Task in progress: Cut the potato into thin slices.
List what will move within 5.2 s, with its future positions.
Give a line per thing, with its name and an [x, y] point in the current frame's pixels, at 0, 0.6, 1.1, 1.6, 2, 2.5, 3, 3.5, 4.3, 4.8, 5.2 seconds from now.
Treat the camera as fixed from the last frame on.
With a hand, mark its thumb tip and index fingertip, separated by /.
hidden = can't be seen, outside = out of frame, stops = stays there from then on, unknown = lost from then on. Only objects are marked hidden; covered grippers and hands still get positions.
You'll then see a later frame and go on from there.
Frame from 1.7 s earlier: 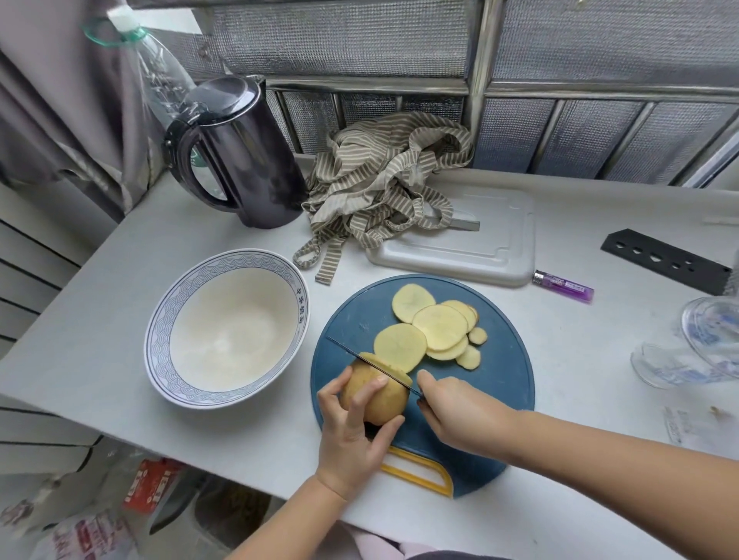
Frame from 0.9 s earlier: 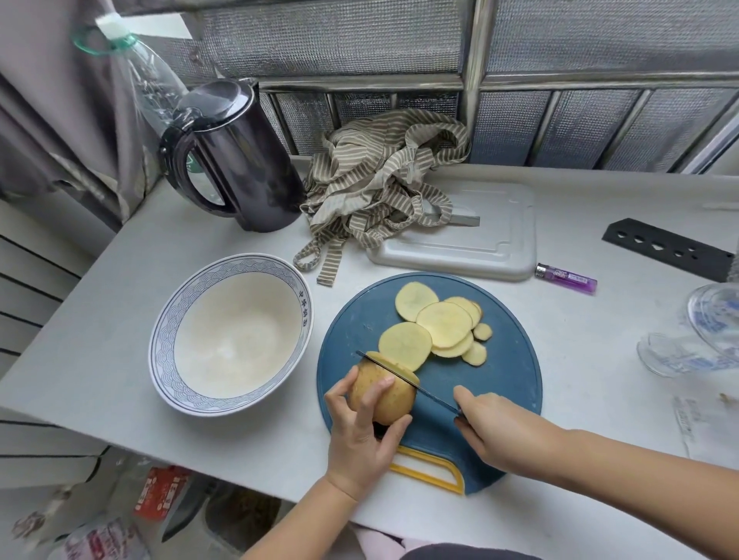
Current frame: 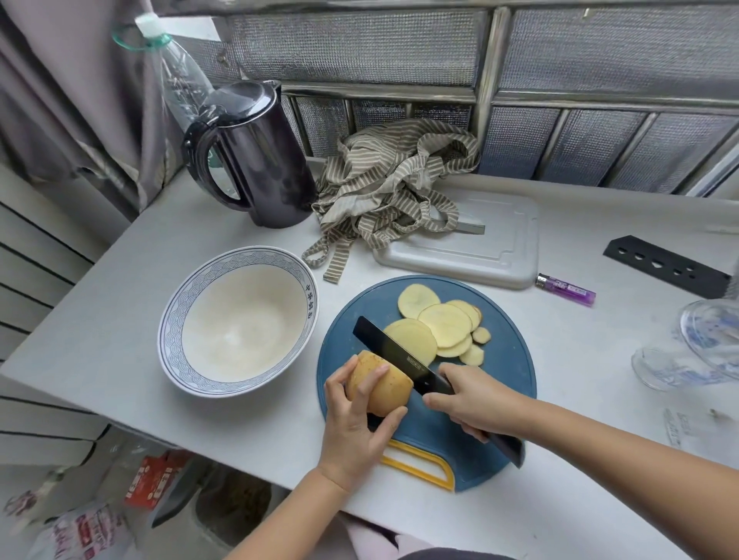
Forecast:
black kitchen knife: [413, 367] [417, 377] [424, 390] [424, 395] [423, 395] [412, 401] [396, 380] [422, 396] [417, 385] [411, 383] [393, 368]
left hand: [405, 407]/[387, 363] [405, 407]/[382, 366] [409, 415]/[390, 373] [409, 415]/[390, 373] [408, 418]/[394, 381] [407, 415]/[383, 384] [405, 419]/[386, 385] [404, 417]/[386, 381] [400, 409]/[377, 371] [403, 413]/[382, 374] [404, 413]/[383, 375]
right hand: [420, 397]/[440, 395] [442, 406]/[463, 403] [454, 423]/[484, 426] [456, 430]/[481, 427] [451, 430]/[475, 430] [445, 431]/[465, 435] [421, 403]/[437, 405] [458, 432]/[476, 433] [459, 412]/[472, 415] [447, 410]/[460, 413] [422, 395]/[431, 396]

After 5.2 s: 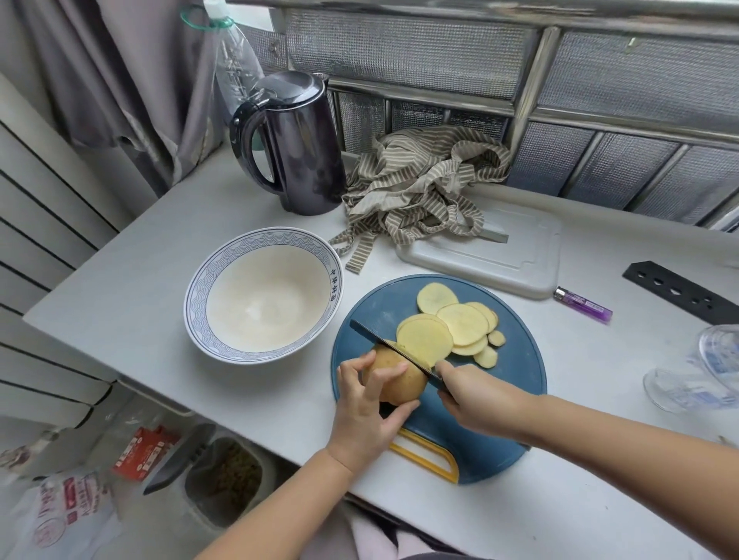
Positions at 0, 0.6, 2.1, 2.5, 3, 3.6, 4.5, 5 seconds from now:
black kitchen knife: [409, 358] [401, 357] [438, 383] [439, 381] [438, 385] [417, 384] [434, 394] [411, 373]
left hand: [416, 401]/[401, 362] [415, 401]/[401, 362] [425, 398]/[399, 356] [418, 399]/[408, 359] [420, 404]/[402, 370] [419, 408]/[395, 380] [414, 411]/[399, 376] [414, 409]/[398, 370]
right hand: [436, 387]/[444, 389] [426, 383]/[430, 381] [463, 407]/[488, 414] [467, 408]/[494, 416] [468, 415]/[493, 422] [448, 408]/[466, 411] [467, 425]/[487, 429] [442, 398]/[457, 402]

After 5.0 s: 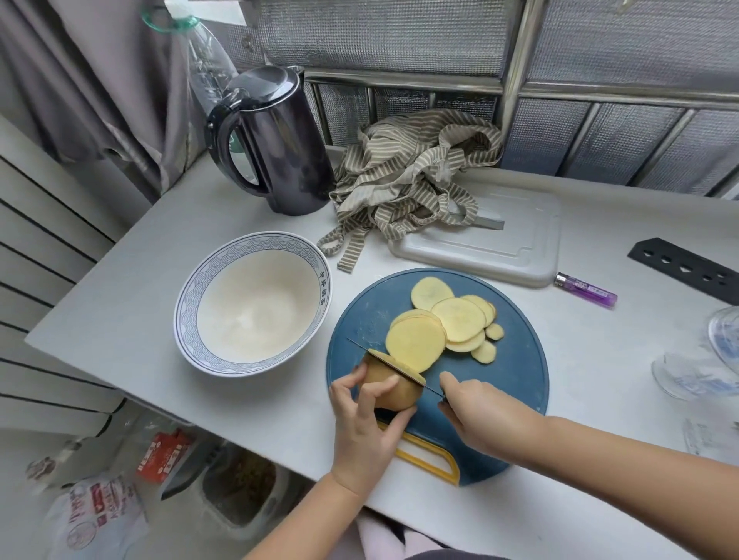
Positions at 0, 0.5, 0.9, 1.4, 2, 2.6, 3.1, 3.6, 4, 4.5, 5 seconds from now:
black kitchen knife: [406, 374] [403, 373] [424, 387] [399, 369] [430, 356] [423, 385] [424, 390] [422, 392] [417, 393] [391, 366] [401, 356]
right hand: [439, 399]/[455, 402] [431, 399]/[441, 401] [451, 418]/[468, 416] [433, 392]/[437, 391] [443, 385]/[468, 396] [459, 408]/[483, 413] [463, 413]/[484, 420] [457, 419]/[475, 426] [457, 422]/[472, 428] [426, 393]/[437, 396] [424, 377]/[442, 383]

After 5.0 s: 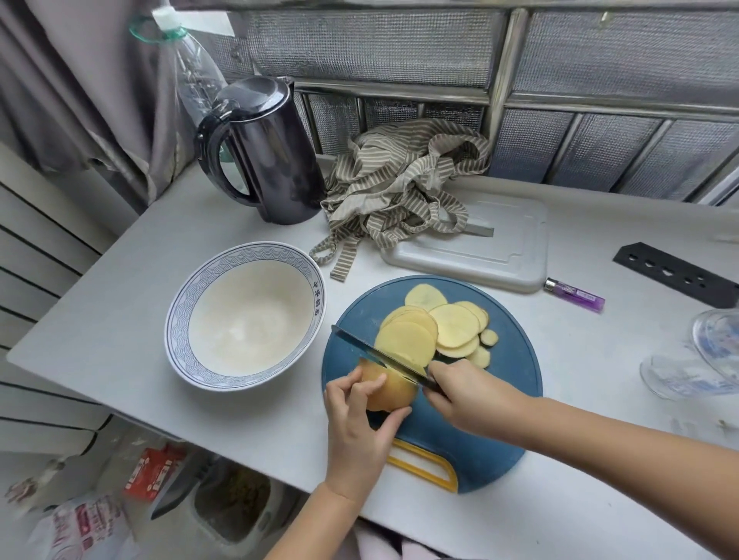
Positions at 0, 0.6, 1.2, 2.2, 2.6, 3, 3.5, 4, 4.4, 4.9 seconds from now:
black kitchen knife: [397, 365] [421, 349] [420, 315] [427, 387] [415, 385] [417, 386] [414, 388] [407, 389] [398, 382] [398, 383]
left hand: [406, 413]/[382, 380] [410, 403]/[385, 364] [409, 403]/[383, 368] [412, 406]/[388, 373] [413, 407]/[391, 374] [412, 406]/[392, 373] [414, 405]/[389, 377] [404, 409]/[382, 387] stops
right hand: [420, 385]/[438, 391] [416, 378]/[449, 350] [427, 329]/[429, 326] [448, 408]/[465, 412] [447, 413]/[461, 414] [450, 412]/[468, 415] [444, 417]/[466, 421] [434, 414]/[455, 418] [420, 407]/[441, 410] [418, 412]/[441, 413]

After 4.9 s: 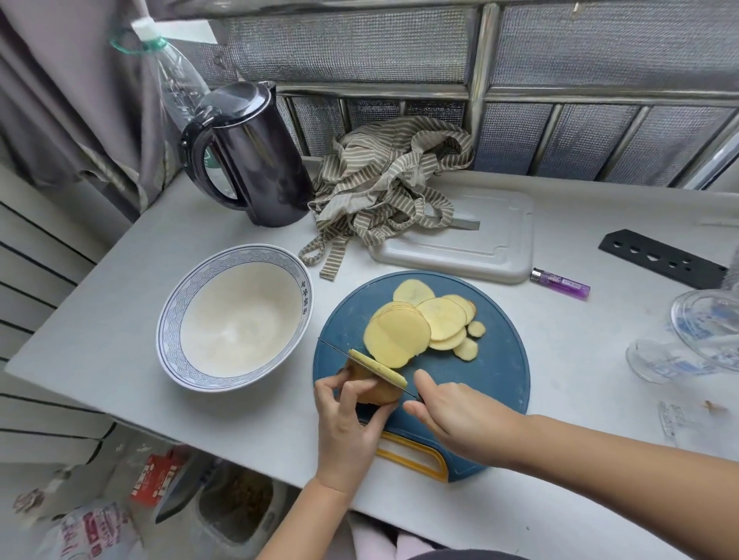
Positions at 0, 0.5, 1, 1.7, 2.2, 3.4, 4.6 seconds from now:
black kitchen knife: [383, 376] [402, 385] [398, 380] [383, 372] [382, 367] [378, 359] [378, 353]
left hand: [392, 406]/[371, 381] [394, 405]/[375, 381] [396, 401]/[374, 375] [395, 405]/[373, 375] [395, 401]/[374, 371] [395, 401]/[375, 368] [391, 391]/[369, 360]
right hand: [402, 404]/[426, 404] [450, 416]/[447, 411] [453, 412]/[443, 405] [436, 405]/[421, 396] [431, 398]/[421, 392] [418, 387]/[413, 382] [413, 378]/[411, 384]

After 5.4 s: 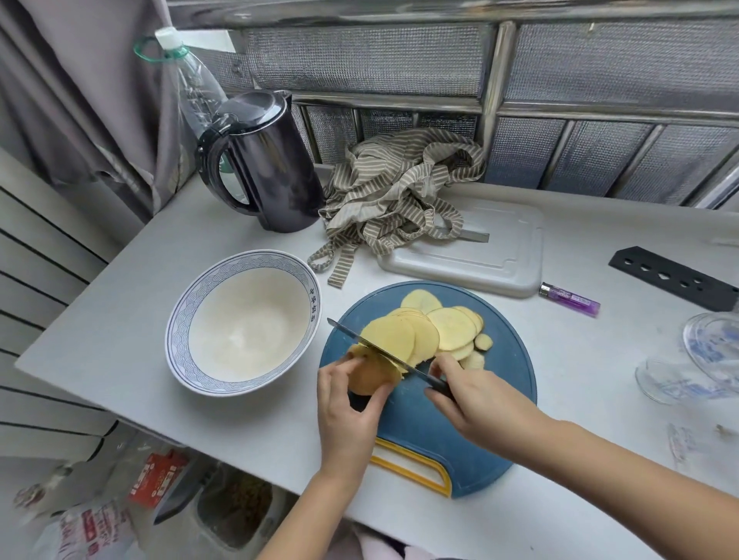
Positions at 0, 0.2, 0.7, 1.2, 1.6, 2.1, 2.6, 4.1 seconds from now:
potato: [372, 372] [375, 372] [378, 380] [381, 382] stops
black kitchen knife: [395, 359] [398, 362] [403, 382] [406, 387] [406, 386] [408, 388] [410, 391] [414, 396]
left hand: [389, 386]/[368, 360] [392, 388]/[370, 360] [395, 398]/[376, 371] [398, 402]/[379, 377] stops
right hand: [421, 388]/[435, 378] [422, 390]/[443, 389] [442, 415]/[457, 411] [444, 421]/[460, 415] [446, 421]/[461, 415] [448, 424]/[465, 420] [450, 427]/[466, 421] [443, 425]/[469, 430]

